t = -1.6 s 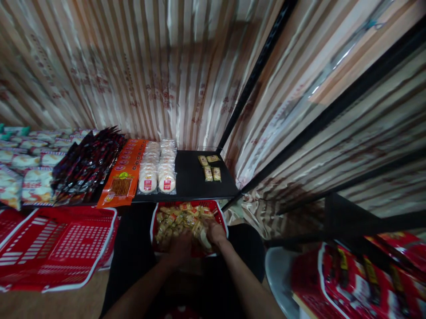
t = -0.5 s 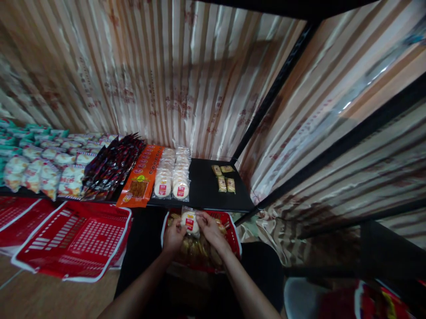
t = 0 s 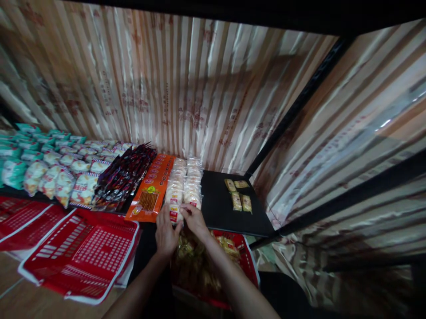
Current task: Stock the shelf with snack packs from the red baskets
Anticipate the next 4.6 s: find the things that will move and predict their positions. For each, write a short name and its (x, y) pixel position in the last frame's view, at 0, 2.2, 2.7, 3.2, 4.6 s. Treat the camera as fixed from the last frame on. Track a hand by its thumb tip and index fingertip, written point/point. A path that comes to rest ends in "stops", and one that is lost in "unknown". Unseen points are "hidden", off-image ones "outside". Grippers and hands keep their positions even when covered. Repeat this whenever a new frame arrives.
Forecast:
round white rice cracker pack with red label: (174, 214) (173, 203) stops
round white rice cracker pack with red label: hidden (228, 284) (226, 268) (205, 239) (192, 209)
left hand: (178, 219)/(167, 204) (217, 298)/(226, 301) (218, 277)/(218, 259) (200, 240)/(200, 233) (183, 217)/(175, 202)
right hand: (181, 209)/(178, 208) (236, 288)/(232, 269) (237, 268)/(230, 263) (213, 238)/(213, 229) (194, 217)/(195, 204)

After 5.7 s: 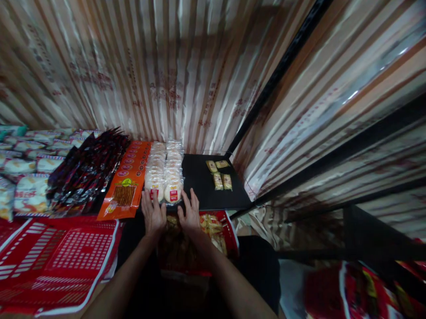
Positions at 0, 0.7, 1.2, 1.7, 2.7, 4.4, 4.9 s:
round white rice cracker pack with red label: hidden hidden hidden (203, 238) (167, 209) hidden hidden
left hand: (165, 205)/(156, 192) (197, 267)/(205, 256) (207, 264)/(206, 247) (192, 241)/(191, 232) (165, 216)/(157, 204) unknown
right hand: (183, 208)/(183, 194) (211, 254)/(211, 245) (202, 258)/(199, 245) (209, 234)/(205, 231) (171, 205)/(174, 205) (171, 146)/(172, 142) (173, 147)/(173, 145)

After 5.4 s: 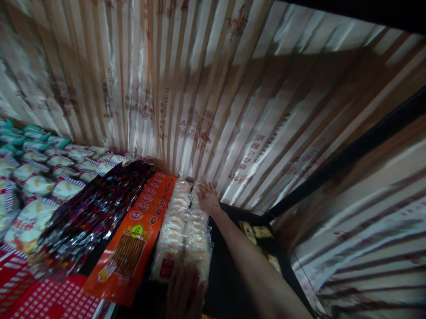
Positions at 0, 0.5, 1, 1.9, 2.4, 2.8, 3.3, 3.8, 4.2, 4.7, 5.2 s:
round white rice cracker pack with red label: hidden (193, 277) (193, 277) (193, 277) (193, 277) (190, 276) (178, 281) (168, 261) (170, 258) stops
right hand: (199, 191)/(199, 185) (179, 192)/(177, 191) (181, 190)/(178, 192) (181, 185)/(179, 185) (217, 222)/(216, 219) (201, 285)/(204, 278) (191, 287)/(193, 286) (182, 274)/(179, 264) (196, 281)/(199, 261) (195, 277)/(201, 257) (196, 276)/(200, 258)

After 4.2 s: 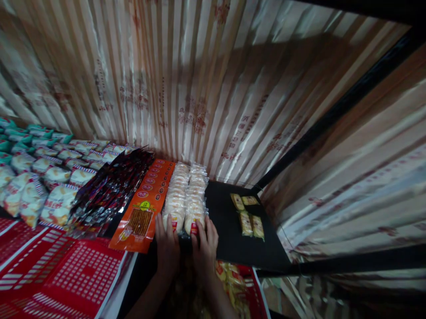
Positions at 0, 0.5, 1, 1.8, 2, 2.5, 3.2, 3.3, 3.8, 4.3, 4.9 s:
left hand: (174, 232)/(167, 217) (175, 230)/(169, 215) (192, 224)/(183, 208) (192, 223)/(188, 206) stops
right hand: (195, 235)/(197, 222) (194, 233)/(199, 220) (195, 232)/(198, 221) (198, 177)/(197, 172) (197, 175)/(196, 172) (192, 171)/(195, 165) (191, 170)/(192, 166) (190, 169)/(192, 165) (177, 175)/(176, 171) unknown

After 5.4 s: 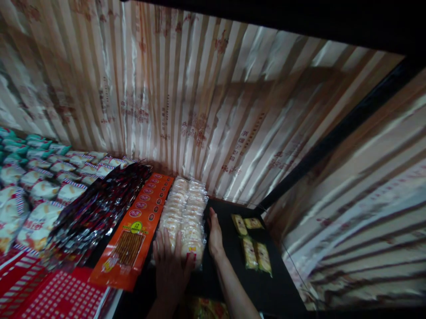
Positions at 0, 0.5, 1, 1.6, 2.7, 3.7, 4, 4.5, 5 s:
left hand: (188, 253)/(179, 232) (187, 253)/(183, 233) (187, 252)/(183, 231) (187, 251)/(185, 231) (178, 255)/(175, 237) (189, 254)/(179, 233) stops
right hand: (215, 215)/(212, 208) (211, 211)/(207, 204) (210, 201)/(203, 196) (210, 193)/(202, 189) (204, 259)/(212, 246) (210, 254)/(210, 241) (202, 255)/(201, 241) (217, 208)/(214, 202) (209, 195)/(200, 190)

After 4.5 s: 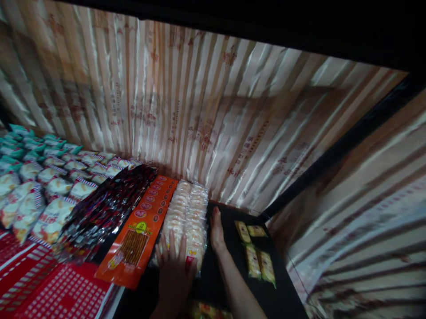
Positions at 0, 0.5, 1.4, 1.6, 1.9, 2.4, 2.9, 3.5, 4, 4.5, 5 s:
left hand: (189, 257)/(185, 236) (189, 256)/(185, 235) (187, 255)/(181, 233) (189, 254)/(181, 233) (189, 255)/(182, 234) (193, 254)/(181, 232) (189, 255)/(180, 232) (184, 255)/(174, 232) (185, 255)/(173, 234) (182, 256)/(182, 237) (183, 257)/(185, 237)
right hand: (220, 213)/(217, 206) (213, 199)/(204, 193) (207, 196)/(199, 192) (208, 195)/(201, 192) (207, 196)/(201, 191) (206, 193)/(197, 191) (219, 232)/(211, 221) (204, 236)/(203, 226) (204, 236)/(204, 226) unknown

